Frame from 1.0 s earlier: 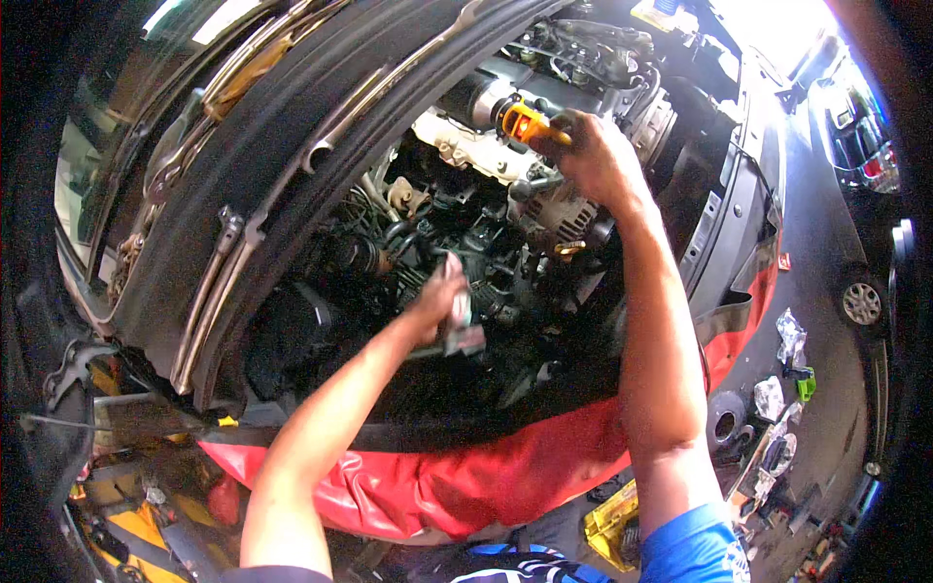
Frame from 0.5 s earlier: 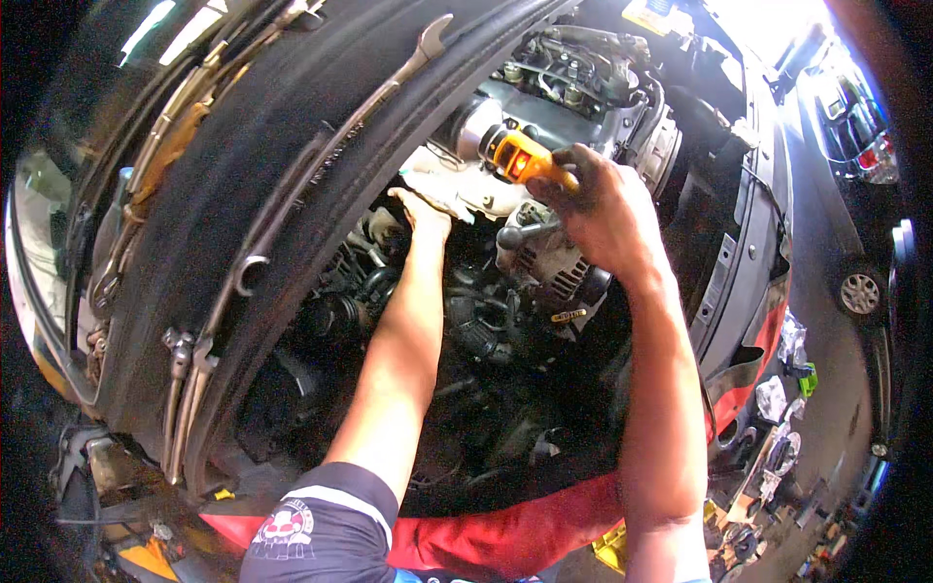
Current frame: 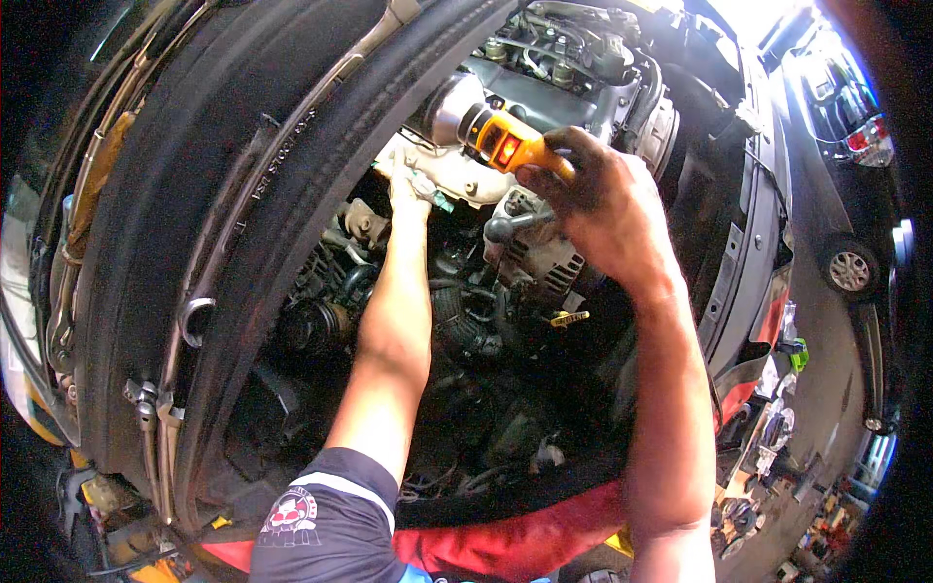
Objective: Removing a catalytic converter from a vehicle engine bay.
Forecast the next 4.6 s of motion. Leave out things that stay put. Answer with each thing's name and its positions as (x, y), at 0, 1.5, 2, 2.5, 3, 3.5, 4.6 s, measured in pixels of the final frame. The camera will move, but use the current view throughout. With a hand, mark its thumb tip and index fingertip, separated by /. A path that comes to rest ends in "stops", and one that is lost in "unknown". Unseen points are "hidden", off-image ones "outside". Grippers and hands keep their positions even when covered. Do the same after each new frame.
yellow flashlight: (499, 138) (505, 141) (515, 147) (524, 149) (529, 152) (524, 152) (559, 186)
cast metal exhaust manifold: (449, 173) (444, 181) (449, 185) (459, 213) (451, 247) (442, 277) (431, 357)
small green and white rag: (426, 189) (414, 191) (438, 207) (430, 224) (424, 257) hidden hidden
left hand: (412, 155)/(427, 158) (393, 161)/(406, 159) (403, 172)/(418, 179) (386, 194)/(399, 190) (398, 229)/(414, 220) (371, 234)/(398, 223) (383, 313)/(438, 310)
right hand: (537, 185)/(562, 156) (535, 178)/(563, 154) (543, 182)/(568, 156) (540, 181)/(564, 153) (551, 184)/(575, 158) (549, 184)/(573, 157) (603, 215)/(602, 189)

